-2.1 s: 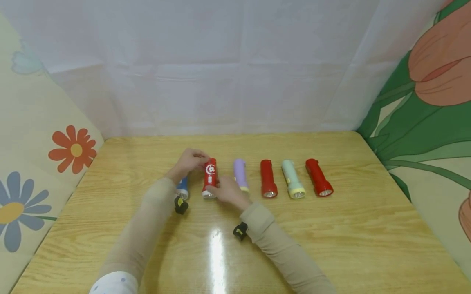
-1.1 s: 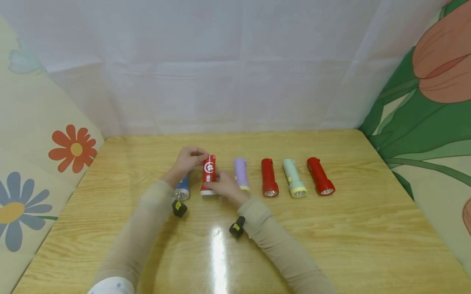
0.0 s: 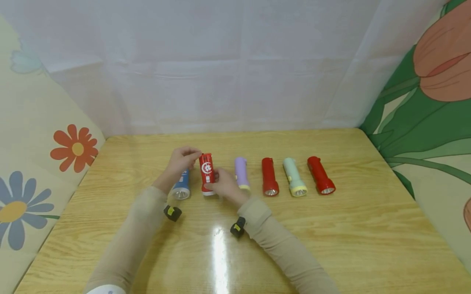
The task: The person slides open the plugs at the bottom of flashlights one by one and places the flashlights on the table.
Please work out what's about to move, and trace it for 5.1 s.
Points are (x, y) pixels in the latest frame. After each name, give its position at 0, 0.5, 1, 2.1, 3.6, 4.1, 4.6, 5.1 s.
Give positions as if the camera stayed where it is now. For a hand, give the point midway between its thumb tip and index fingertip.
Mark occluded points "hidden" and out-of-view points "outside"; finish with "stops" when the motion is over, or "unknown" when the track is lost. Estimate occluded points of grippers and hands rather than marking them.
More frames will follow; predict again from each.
left hand: (202, 153) (201, 154) (203, 157) (204, 168) stops

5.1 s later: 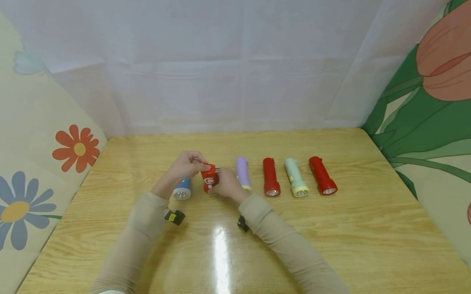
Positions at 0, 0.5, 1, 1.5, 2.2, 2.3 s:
left hand: (208, 168) (209, 167) (211, 166) (211, 163) (210, 158) (210, 158)

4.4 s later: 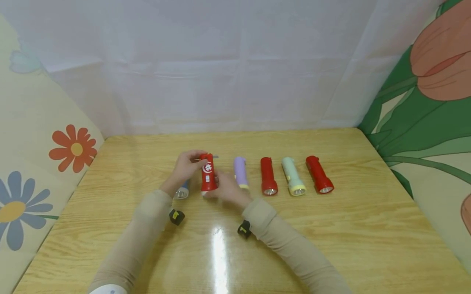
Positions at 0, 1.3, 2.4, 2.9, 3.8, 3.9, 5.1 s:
left hand: (208, 157) (209, 162) (210, 163) (207, 157) (205, 158) (207, 159) (225, 156)
right hand: (207, 186) (206, 190) (207, 188) (216, 183) (256, 180) (264, 182) (258, 181)

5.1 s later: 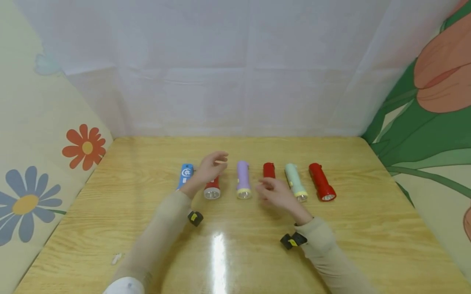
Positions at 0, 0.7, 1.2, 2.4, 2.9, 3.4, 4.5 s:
left hand: (229, 160) (232, 159) (235, 159) (239, 163) (237, 165) (238, 162) (240, 156)
right hand: (260, 184) (250, 191) (248, 192) (242, 190) stops

